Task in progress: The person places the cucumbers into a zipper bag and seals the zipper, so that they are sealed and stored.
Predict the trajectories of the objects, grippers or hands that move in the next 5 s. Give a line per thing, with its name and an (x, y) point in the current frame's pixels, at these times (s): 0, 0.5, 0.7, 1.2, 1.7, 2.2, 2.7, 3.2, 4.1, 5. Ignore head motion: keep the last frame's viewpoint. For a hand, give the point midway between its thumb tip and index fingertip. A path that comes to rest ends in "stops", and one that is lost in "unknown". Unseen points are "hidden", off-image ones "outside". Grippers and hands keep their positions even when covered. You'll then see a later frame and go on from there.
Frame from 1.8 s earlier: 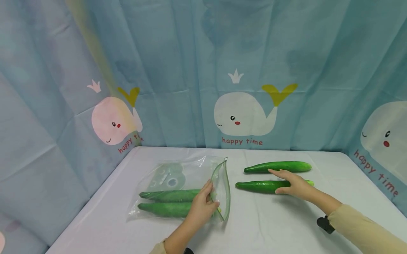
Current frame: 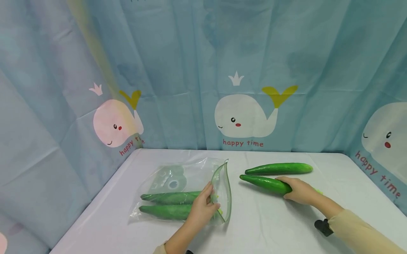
green cucumber: (279, 186) (276, 182) (273, 184) (267, 187) (260, 191) (252, 191) (250, 193) (249, 186) (235, 179) (224, 185)
right hand: (277, 190) (274, 184) (274, 189) (271, 191) (266, 197) (260, 198) (254, 197) (261, 186) (256, 177) (244, 182)

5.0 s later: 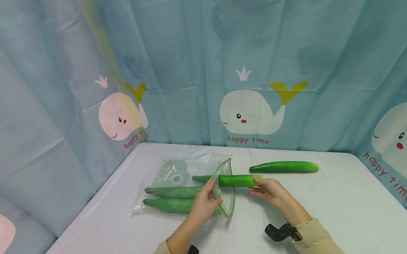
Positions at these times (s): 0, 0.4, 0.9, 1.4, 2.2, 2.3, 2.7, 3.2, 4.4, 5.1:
green cucumber: (228, 181) (224, 182) (220, 181) (215, 182) (212, 181) (210, 181) (206, 181) (202, 181) (195, 182) (189, 183)
right hand: (249, 180) (244, 181) (239, 181) (236, 180) (232, 181) (231, 181) (228, 181) (224, 180) (215, 181) (213, 185)

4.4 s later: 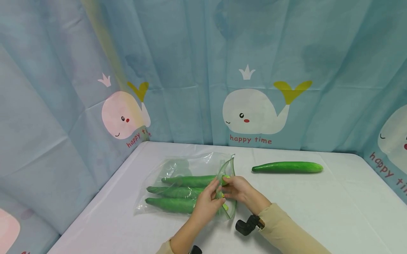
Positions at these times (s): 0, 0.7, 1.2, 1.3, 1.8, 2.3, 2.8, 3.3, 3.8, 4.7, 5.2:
green cucumber: (197, 181) (191, 182) stops
right hand: (217, 181) (215, 185) (216, 183) (216, 184) (220, 186) (249, 177) (272, 166) (286, 156) (291, 164) stops

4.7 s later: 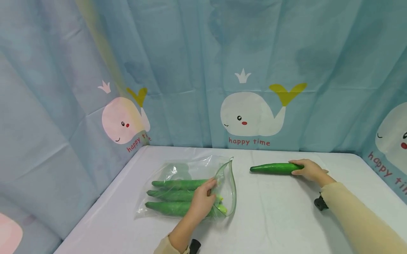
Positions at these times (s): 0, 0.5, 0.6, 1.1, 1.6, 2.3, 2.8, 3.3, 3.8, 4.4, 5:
green cucumber: (285, 169) (281, 166) (280, 166) (277, 169) (275, 180) (266, 185) (261, 185) (255, 183) (244, 176) (229, 176) (223, 176)
right hand: (289, 168) (287, 167) (286, 167) (285, 171) (278, 185) (274, 191) (270, 191) (271, 186) (268, 178) (254, 174) (246, 175)

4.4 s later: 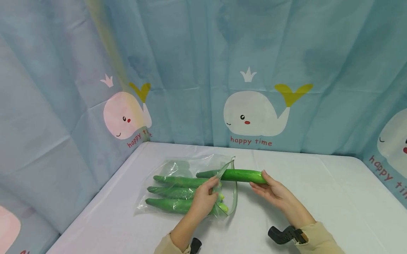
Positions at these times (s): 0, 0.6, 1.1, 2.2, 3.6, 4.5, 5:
green cucumber: (233, 175) (228, 175) (220, 174) (212, 173) (204, 172) (197, 172) (201, 172)
right hand: (257, 174) (249, 175) (242, 175) (234, 174) (221, 173) (214, 177) (221, 180)

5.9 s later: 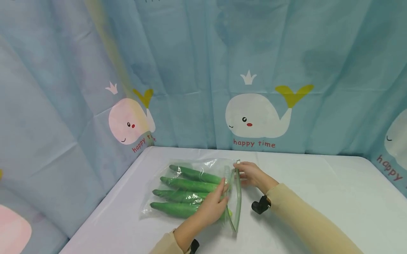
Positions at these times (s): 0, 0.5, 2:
left hand: (223, 188) (216, 164) (229, 158)

